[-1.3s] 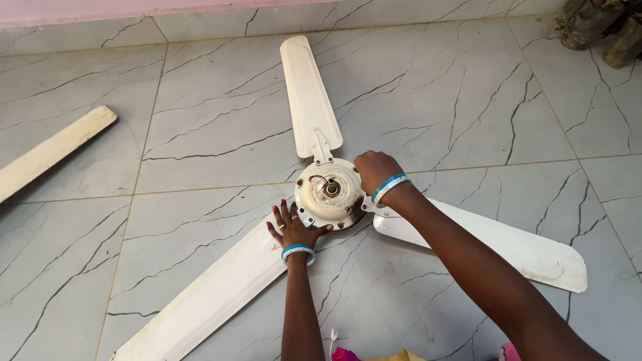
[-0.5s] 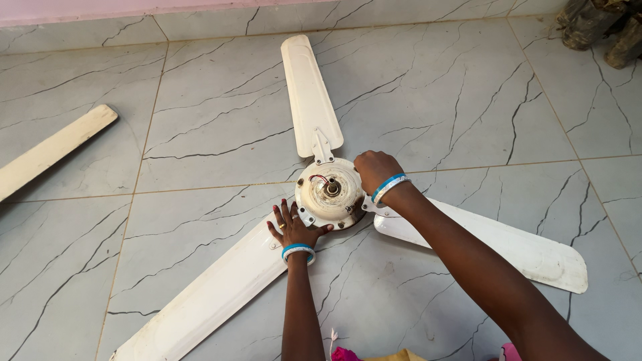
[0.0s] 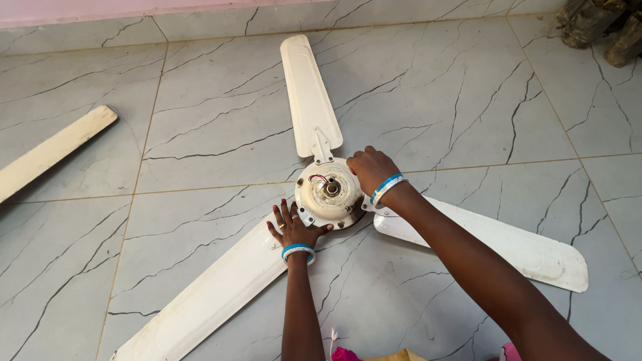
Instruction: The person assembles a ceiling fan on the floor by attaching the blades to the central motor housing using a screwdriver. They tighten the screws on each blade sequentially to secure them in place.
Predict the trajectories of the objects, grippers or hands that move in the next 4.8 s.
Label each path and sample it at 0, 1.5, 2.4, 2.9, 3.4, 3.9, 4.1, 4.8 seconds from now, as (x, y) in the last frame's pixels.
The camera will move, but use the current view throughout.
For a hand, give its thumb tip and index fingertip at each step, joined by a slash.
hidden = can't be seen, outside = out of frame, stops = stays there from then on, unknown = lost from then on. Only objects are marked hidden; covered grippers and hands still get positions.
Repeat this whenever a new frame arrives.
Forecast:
teal-handled screwdriver: hidden (365, 170) (364, 158) (363, 160) (366, 159) (359, 147) (351, 146) (342, 145)
right hand: (364, 173)/(357, 174) (363, 158)/(367, 158) (369, 156)/(365, 153) (375, 162)/(364, 155) (375, 157)/(369, 152) (365, 146)/(360, 140) (357, 144)/(352, 138) (347, 144)/(343, 132)

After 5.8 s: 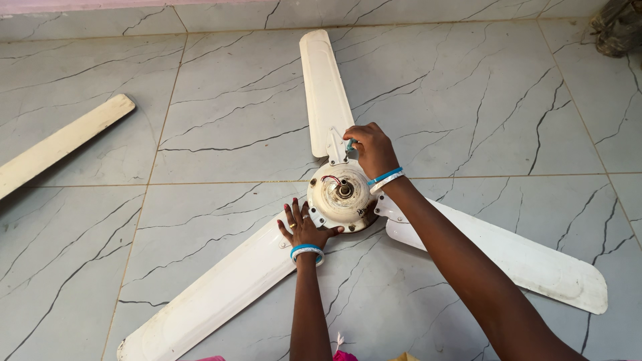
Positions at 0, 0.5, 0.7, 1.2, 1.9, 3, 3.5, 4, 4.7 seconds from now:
right hand: (353, 146)/(346, 137) (357, 143)/(346, 132) (352, 143)/(353, 131) (350, 141)/(360, 137) (346, 143)/(356, 140) (343, 147)/(338, 136) (346, 146)/(344, 133) (346, 147)/(338, 140) (344, 149)/(339, 139)

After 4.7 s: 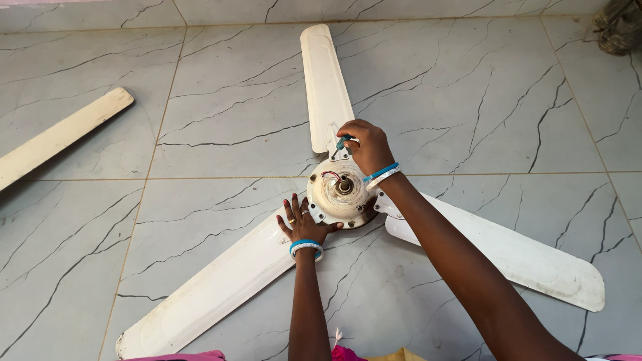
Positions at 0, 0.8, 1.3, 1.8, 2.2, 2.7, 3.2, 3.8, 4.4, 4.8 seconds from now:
teal-handled screwdriver: (341, 143) (344, 143) (345, 149) (343, 142) (333, 153) (313, 181) (310, 185) (312, 185) stops
right hand: (344, 144)/(339, 134) (350, 143)/(345, 130) (344, 145)/(343, 137) (348, 143)/(345, 129) (331, 147)/(332, 133) (311, 177)/(309, 164) (307, 180)/(297, 172) (312, 184)/(303, 174) (312, 182)/(308, 177) (314, 180)/(311, 170)

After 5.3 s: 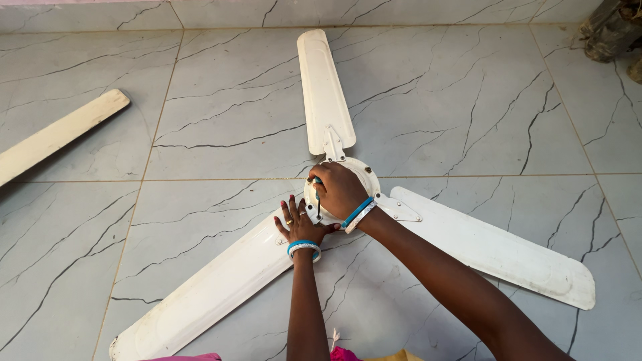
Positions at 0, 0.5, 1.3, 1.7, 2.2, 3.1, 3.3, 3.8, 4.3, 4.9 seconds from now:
right hand: (317, 185)/(313, 179) (315, 187)/(312, 182) (316, 191)/(307, 184) (316, 193)/(313, 187) (316, 196)/(313, 189) (310, 201)/(308, 187) (310, 188)/(313, 183) (309, 193)/(312, 185) (307, 194)/(311, 183) (318, 186)/(322, 182)

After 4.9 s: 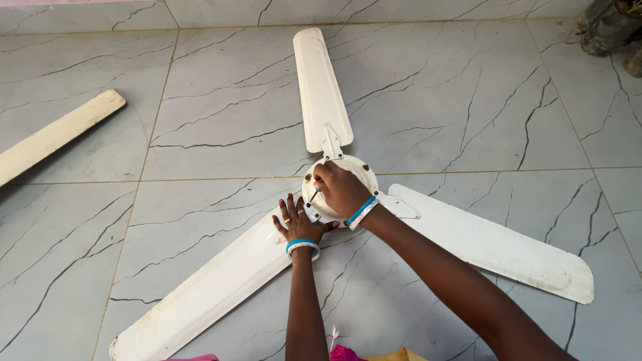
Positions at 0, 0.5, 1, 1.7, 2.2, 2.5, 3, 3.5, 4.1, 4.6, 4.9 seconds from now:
teal-handled screwdriver: (317, 192) (342, 209) (363, 196) (385, 199) (385, 198) (385, 200) (385, 200) (381, 202) (380, 203) stops
right hand: (315, 185)/(319, 180) (341, 189)/(343, 189) (361, 187)/(362, 182) (398, 199)/(389, 195) (402, 199)/(388, 196) (405, 201)/(388, 199) (408, 204)/(387, 199) (402, 202)/(384, 200) (406, 205)/(393, 197) (396, 211)/(384, 209) (397, 206)/(388, 202)

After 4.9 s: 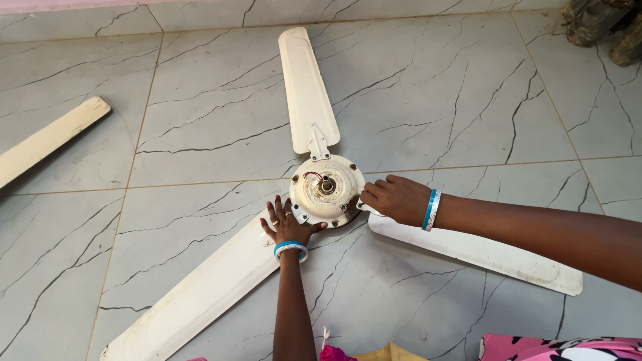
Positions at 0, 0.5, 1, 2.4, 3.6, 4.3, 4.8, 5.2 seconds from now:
teal-handled screwdriver: (362, 204) (371, 189) (369, 187) (367, 188) (366, 185) (367, 157) stops
right hand: (382, 203)/(374, 199) (371, 198)/(375, 185) (374, 193)/(376, 182) (388, 187)/(374, 182) (368, 185)/(371, 177) (375, 159)/(371, 156) stops

